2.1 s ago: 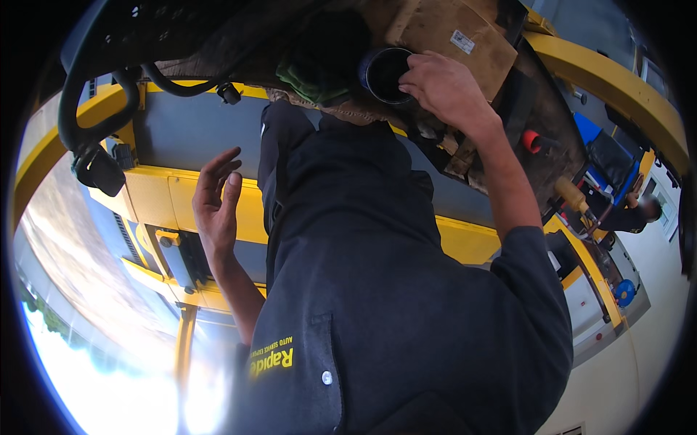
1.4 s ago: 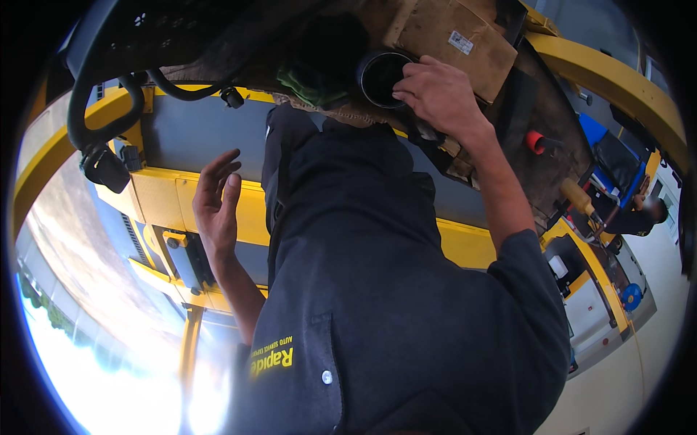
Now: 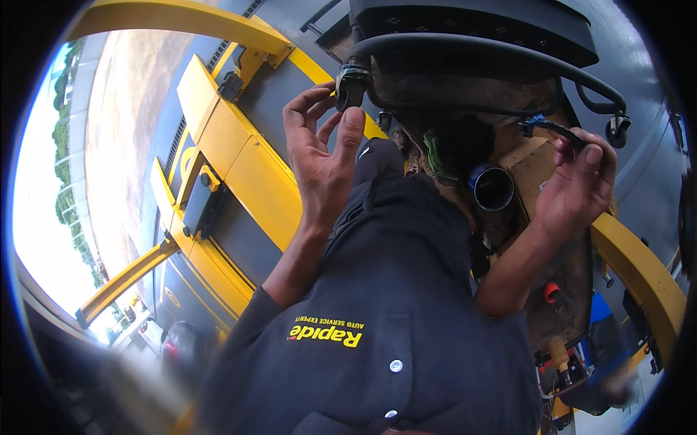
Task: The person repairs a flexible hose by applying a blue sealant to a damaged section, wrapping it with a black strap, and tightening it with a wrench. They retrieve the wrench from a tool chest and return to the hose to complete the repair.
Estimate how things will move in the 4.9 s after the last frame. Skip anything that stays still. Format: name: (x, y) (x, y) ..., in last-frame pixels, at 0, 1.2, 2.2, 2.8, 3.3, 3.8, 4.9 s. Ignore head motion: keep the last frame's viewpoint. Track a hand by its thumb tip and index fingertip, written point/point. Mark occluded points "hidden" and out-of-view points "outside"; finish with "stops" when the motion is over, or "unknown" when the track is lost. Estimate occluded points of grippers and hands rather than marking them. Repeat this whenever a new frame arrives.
black flexible applicator strip: (555, 128) (452, 48) (479, 42) (454, 22) (443, 27) (440, 32) (379, 13)
swivel caster wheel: (351, 89) (374, 97) (379, 107) (359, 87) (356, 91) (352, 93) (382, 91)
left hand: (357, 113)/(326, 91) (338, 83)/(374, 85) (330, 98)/(351, 90) (388, 88)/(332, 57) (373, 76)/(327, 63) (370, 78)/(326, 69) (393, 96)/(391, 93)
right hand: (593, 151)/(586, 135) (506, 33)/(499, 21) (526, 27)/(513, 18) (517, 21)/(509, 13) (517, 29)/(503, 15) (509, 27)/(496, 11) outside

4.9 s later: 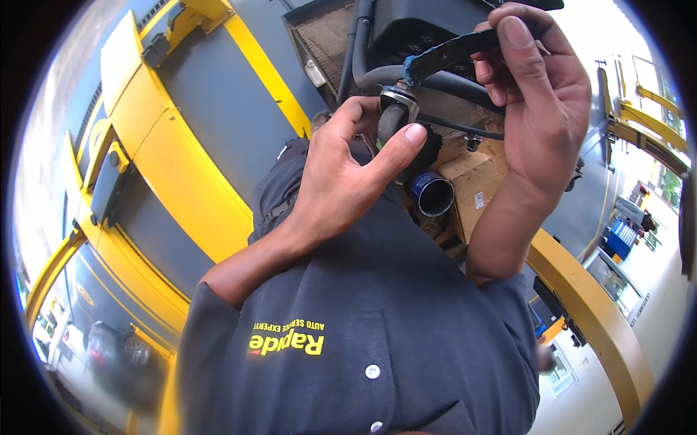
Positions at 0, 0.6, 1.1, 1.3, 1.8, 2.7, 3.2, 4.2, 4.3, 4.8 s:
black flexible applicator strip: (455, 50) (441, 63) (430, 65) (426, 65) (432, 62) (437, 61) (432, 64) (433, 64) (421, 65) (434, 69)
left hand: (421, 135)/(394, 114) (419, 141)/(402, 125) (420, 140)/(400, 127) (420, 138)/(401, 127) (419, 138)/(402, 125) (415, 135)/(396, 127) (415, 139)/(401, 122) (415, 141)/(400, 122) stops
right hand: (511, 14)/(496, 13) (458, 12)/outside (444, 15)/outside (441, 15)/outside (450, 10)/outside (457, 11)/outside (470, 10)/outside (477, 14)/outside (467, 14)/outside (477, 14)/outside

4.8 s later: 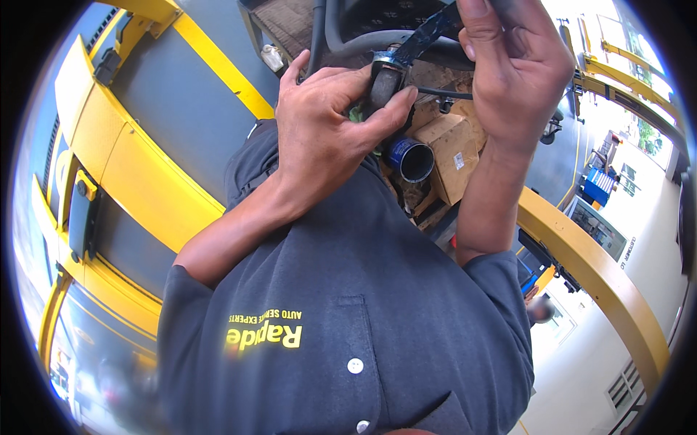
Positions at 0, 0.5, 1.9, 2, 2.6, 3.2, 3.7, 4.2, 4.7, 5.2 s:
black flexible applicator strip: (431, 30) (463, 33) (463, 18) (465, 30) (463, 43) (455, 46) (455, 65) (446, 83) (446, 98) (428, 102)
left hand: (408, 104)/(383, 93) (407, 102)/(383, 94) (405, 101)/(379, 97) (403, 102)/(380, 96) (405, 105)/(389, 93) (399, 101)/(394, 89) (401, 101)/(393, 92) (403, 100)/(389, 101) (405, 104)/(394, 98) (403, 102)/(397, 99)
right hand: outside outside outside (523, 25)/(524, 7) (515, 35)/(515, 32) (495, 42)/(509, 33) (498, 74)/(516, 74) (478, 119)/(496, 113) (457, 136)/(482, 136) (429, 128)/(454, 135)

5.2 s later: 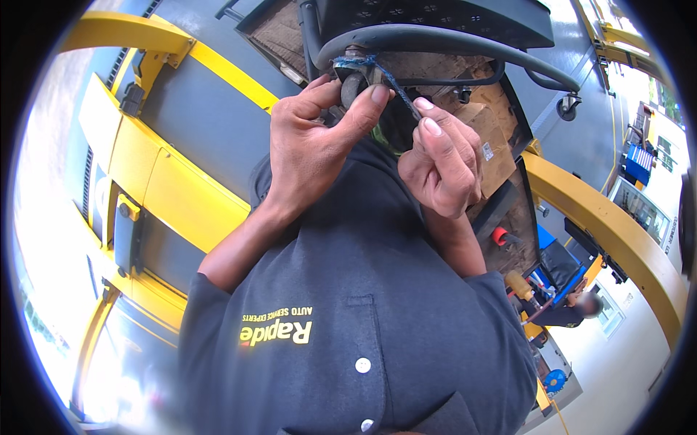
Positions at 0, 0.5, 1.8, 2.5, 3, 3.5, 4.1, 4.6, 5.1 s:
black flexible applicator strip: (401, 92) (410, 95) (542, 71) (520, 69) (538, 151) (454, 170) (450, 174) hidden hidden
dark rag: (400, 117) (400, 117) (400, 117) (400, 117) (400, 117) (400, 117) (383, 112) (367, 142) (353, 191)
left hand: (381, 98)/(379, 96) (382, 100)/(378, 93) (329, 78)/(337, 75) (280, 52)/(354, 61) (347, 135)/(355, 129) (389, 127)/(392, 117) (360, 121)/(356, 120) (349, 129)/(351, 126) (354, 173)/(354, 176)
right hand: (412, 118)/(433, 121) (420, 124)/(444, 128) (543, 124)/(567, 128) (535, 114)/(550, 115) (544, 177)/(543, 172) (463, 183)/(464, 178) (458, 180)/(462, 177) (445, 198)/(456, 192) (364, 188)/(375, 179)

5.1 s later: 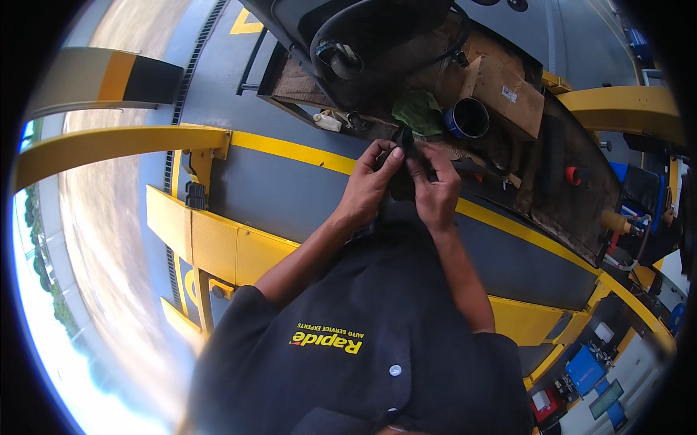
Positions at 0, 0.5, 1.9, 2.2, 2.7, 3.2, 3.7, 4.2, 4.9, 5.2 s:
dark rag: (402, 163) (307, 142) (390, 133) hidden hidden hidden hidden hidden hidden hidden
left hand: (396, 148)/(399, 153) (283, 127)/(280, 128) (377, 123)/(398, 137) (396, 119)/(404, 116) (551, 242)/(552, 238) (602, 278)/(588, 286) (624, 309)/(618, 306) (631, 300)/(628, 296) (640, 232)/(638, 228) (638, 216)/(635, 213)
right hand: (410, 157)/(415, 146) (407, 91)/(397, 89) (393, 126)/(400, 117) (428, 117)/(423, 120) (558, 271)/(557, 265) (572, 318)/(575, 311) (572, 348)/(575, 343) (606, 330)/(607, 326) (639, 278)/(639, 274) (644, 265)/(644, 262)

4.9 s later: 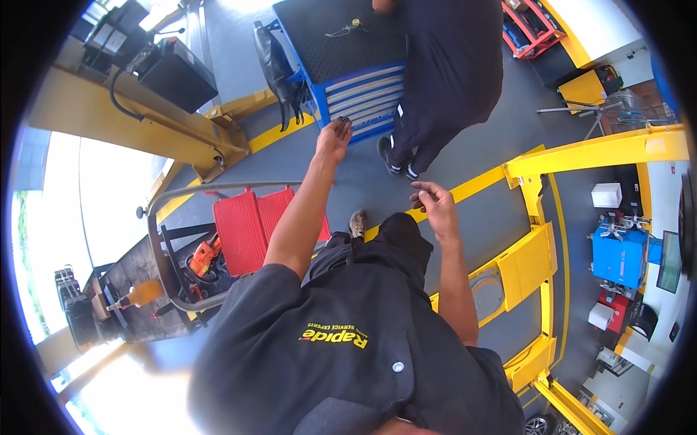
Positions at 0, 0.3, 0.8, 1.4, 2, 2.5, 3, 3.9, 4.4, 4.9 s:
bunch of keys: (351, 27) (351, 27) (351, 27) (365, 45) (395, 69) (416, 79) (412, 77) (429, 98) (423, 122) (415, 118)
blue wrench drawer with silver handle: (366, 94) (366, 94) (366, 94) (366, 94) (366, 94) (366, 94) (366, 94) (395, 91) (399, 110) (408, 107)
left hand: (336, 122)/(341, 118) (327, 104)/(332, 102) (333, 119)/(336, 119) (354, 44)/(351, 43) (393, 62)/(389, 64) (319, 108)/(325, 104) (324, 107)/(329, 104) (336, 109)/(337, 121) (361, 135)/(355, 140) (372, 155)/(362, 157)
right hand: (420, 194)/(412, 187) (420, 143)/(410, 142) (380, 38)/(376, 36) (370, 36)/(363, 39) (406, 69)/(406, 63) (417, 78)/(420, 84) (413, 73)/(414, 76) (432, 83)/(429, 90) (415, 121)/(424, 124) (412, 122)/(415, 120)

